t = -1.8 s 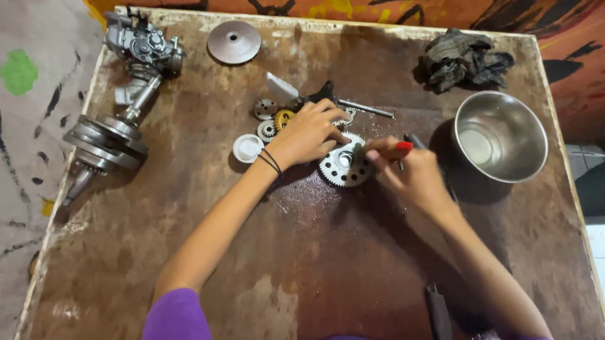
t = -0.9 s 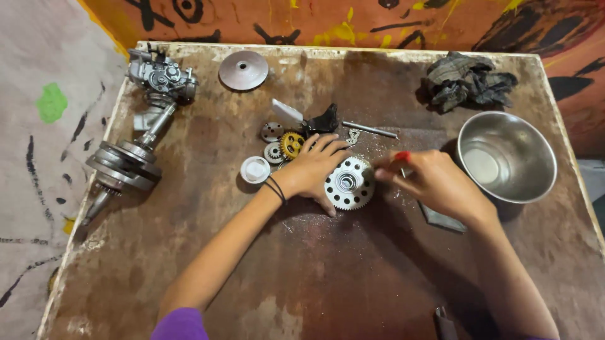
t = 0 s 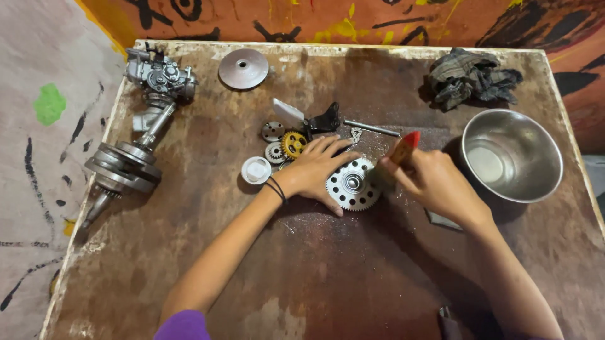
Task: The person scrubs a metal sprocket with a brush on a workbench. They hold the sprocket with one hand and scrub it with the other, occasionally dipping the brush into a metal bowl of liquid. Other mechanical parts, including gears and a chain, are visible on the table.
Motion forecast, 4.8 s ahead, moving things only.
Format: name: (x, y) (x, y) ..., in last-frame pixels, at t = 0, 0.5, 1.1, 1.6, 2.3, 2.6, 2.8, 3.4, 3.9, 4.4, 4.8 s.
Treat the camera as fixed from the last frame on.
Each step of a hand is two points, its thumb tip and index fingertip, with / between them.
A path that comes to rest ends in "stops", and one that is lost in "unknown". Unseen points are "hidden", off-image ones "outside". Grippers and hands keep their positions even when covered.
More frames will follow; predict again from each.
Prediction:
large silver sprocket with holes: (354, 183) (353, 183) (354, 184) (355, 188) (354, 184) (353, 185) (353, 185) (353, 186) (353, 177) (366, 183) (360, 181)
paintbrush with red-tipped yellow handle: (394, 159) (376, 174) (363, 183) (356, 200) (400, 188) (393, 186) (396, 179) (412, 169) (498, 153) (443, 157) (399, 176)
left hand: (337, 218)/(359, 155) (336, 216)/(360, 155) (336, 218)/(361, 156) (333, 217)/(361, 159) (335, 219)/(362, 158) (335, 218)/(358, 156) (348, 221)/(366, 156) (350, 217)/(371, 141) (354, 179)/(362, 150) (360, 197)/(366, 191) (354, 201)/(353, 172)
right hand: (383, 172)/(386, 169) (369, 193)/(370, 185) (354, 199)/(350, 189) (360, 216)/(353, 205) (383, 208)/(378, 203) (383, 200)/(381, 193) (387, 193)/(384, 185) (405, 179)/(401, 168) (474, 155)/(475, 152) (433, 161)/(431, 153) (391, 188)/(390, 175)

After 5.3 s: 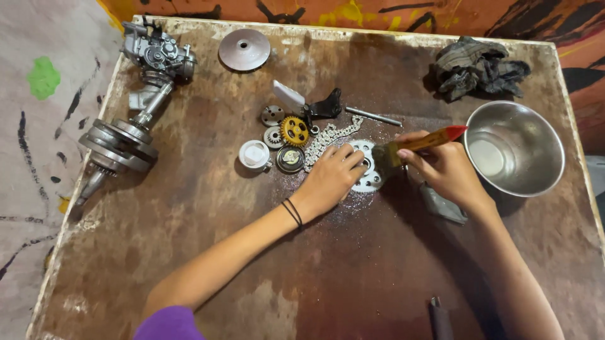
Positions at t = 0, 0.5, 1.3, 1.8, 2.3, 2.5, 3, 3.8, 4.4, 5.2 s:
paintbrush with red-tipped yellow handle: (419, 144) (425, 148) (427, 182) (422, 195) (432, 183) (433, 184) (423, 203) (435, 182) (426, 169) (431, 155)
left hand: (352, 178)/(363, 168) (351, 176)/(364, 167) (350, 176)/(365, 165) (355, 176)/(366, 166) (360, 180)/(365, 169) (361, 181)/(364, 171) (357, 185)/(358, 178) (356, 186)/(356, 175) (357, 189)/(356, 176) (360, 190)/(359, 175)
right hand: (402, 154)/(399, 141) (404, 162)/(403, 152) (401, 190)/(395, 181) (399, 199)/(393, 189) (408, 188)/(405, 179) (404, 188)/(400, 180) (401, 205)/(396, 200) (408, 179)/(403, 182) (405, 168)/(397, 168) (408, 165)/(406, 172)

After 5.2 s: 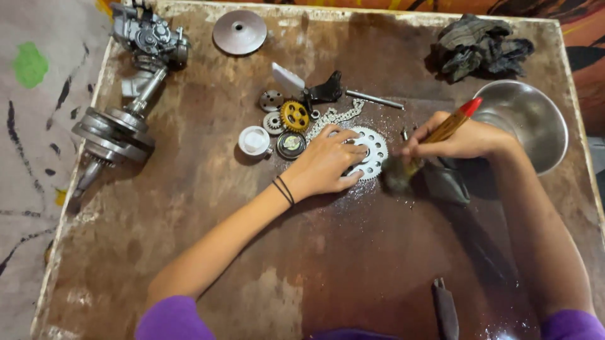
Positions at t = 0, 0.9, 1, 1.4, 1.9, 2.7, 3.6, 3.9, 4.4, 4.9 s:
paintbrush with red-tipped yellow handle: (433, 141) (423, 149) (426, 149) (427, 136) (422, 149) (424, 152) (432, 137) (425, 147) (434, 141) (430, 148)
right hand: (409, 152)/(407, 159) (400, 162)/(396, 164) (406, 162)/(402, 166) (400, 153)/(396, 158) (401, 159)/(396, 159) (398, 160)/(394, 161) (402, 148)/(396, 144) (398, 150)/(393, 147) (402, 146)/(397, 144) (397, 155)/(391, 155)

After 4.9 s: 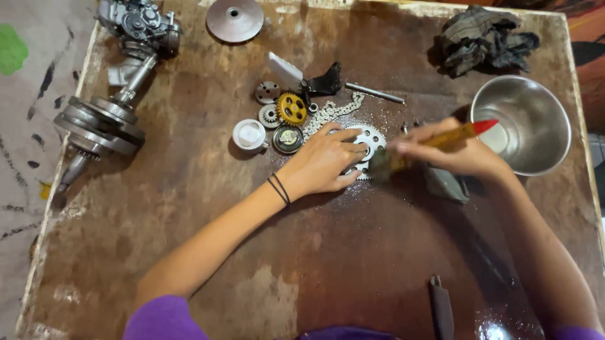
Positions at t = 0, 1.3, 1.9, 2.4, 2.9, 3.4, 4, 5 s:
paintbrush with red-tipped yellow handle: (432, 145) (394, 149) (387, 140) (381, 139) (371, 145) (389, 127) (386, 125) (384, 136)
left hand: (356, 174)/(358, 159) (348, 215)/(348, 177) (350, 215)/(349, 178) (349, 215)/(349, 177) (349, 217)/(349, 176) (349, 215)/(349, 179) (351, 216)/(355, 180) (357, 209)/(348, 182)
right hand: (398, 152)/(392, 152) (367, 142)/(369, 134) (357, 140)/(363, 141) (350, 136)/(358, 131) (341, 138)/(352, 132) (358, 130)/(365, 128) (356, 126)/(366, 122) (356, 131)/(364, 127)

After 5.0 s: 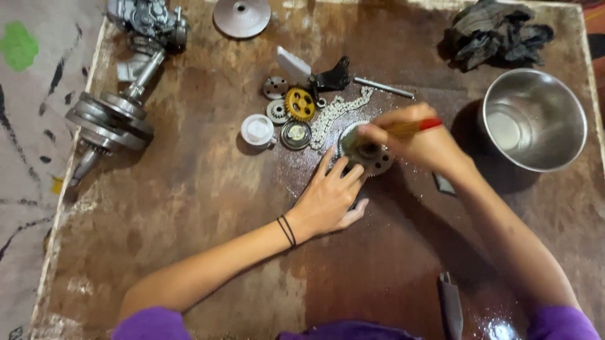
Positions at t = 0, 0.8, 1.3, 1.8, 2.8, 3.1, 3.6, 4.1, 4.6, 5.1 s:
paintbrush with red-tipped yellow handle: (392, 132) (400, 129) (382, 122) (388, 126) (388, 136) (383, 132) (415, 117) (550, 97) (568, 102) (594, 107)
left hand: (365, 205)/(355, 179) (361, 206)/(361, 179) (361, 206)/(361, 179) (363, 206)/(358, 182) (363, 201)/(349, 190) (364, 203)/(360, 183) (362, 205)/(358, 183) (360, 203)/(364, 176) stops
right hand: (363, 128)/(372, 124) (372, 125)/(378, 119) (355, 128)/(364, 124) (360, 128)/(368, 126) (359, 136)/(365, 130) (356, 135)/(360, 133) (393, 103)/(403, 103) (526, 94)/(541, 104) (547, 85)/(551, 91) (590, 100)/(574, 101)

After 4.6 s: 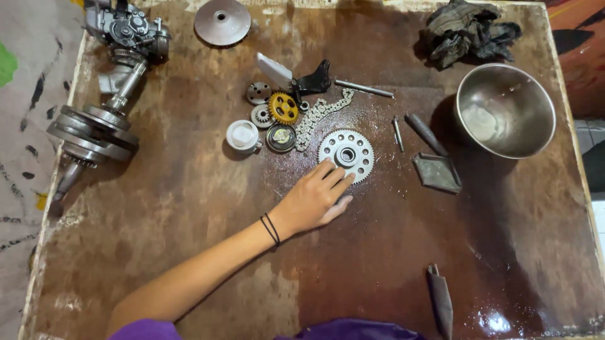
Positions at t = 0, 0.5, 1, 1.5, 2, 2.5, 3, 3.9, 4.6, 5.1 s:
paintbrush with red-tipped yellow handle: (539, 95) (561, 100) (408, 180) (405, 177) (419, 178) (415, 137) (346, 137) (346, 158) (364, 157) (371, 150)
left hand: (348, 202)/(351, 177) (346, 199)/(350, 174) (336, 154)/(334, 141) (349, 157)/(355, 82) (351, 155)/(368, 66) (345, 215)/(333, 181) (353, 235)/(336, 180) (356, 234)/(341, 176) stops
right hand: (519, 80)/(524, 86) (558, 93)/(543, 94) (382, 181)/(376, 170) (376, 175)/(373, 164) (391, 175)/(385, 164) (385, 141)/(391, 132) (330, 149)/(328, 132) (328, 169)/(318, 153) (345, 161)/(332, 157) (351, 157)/(338, 154)

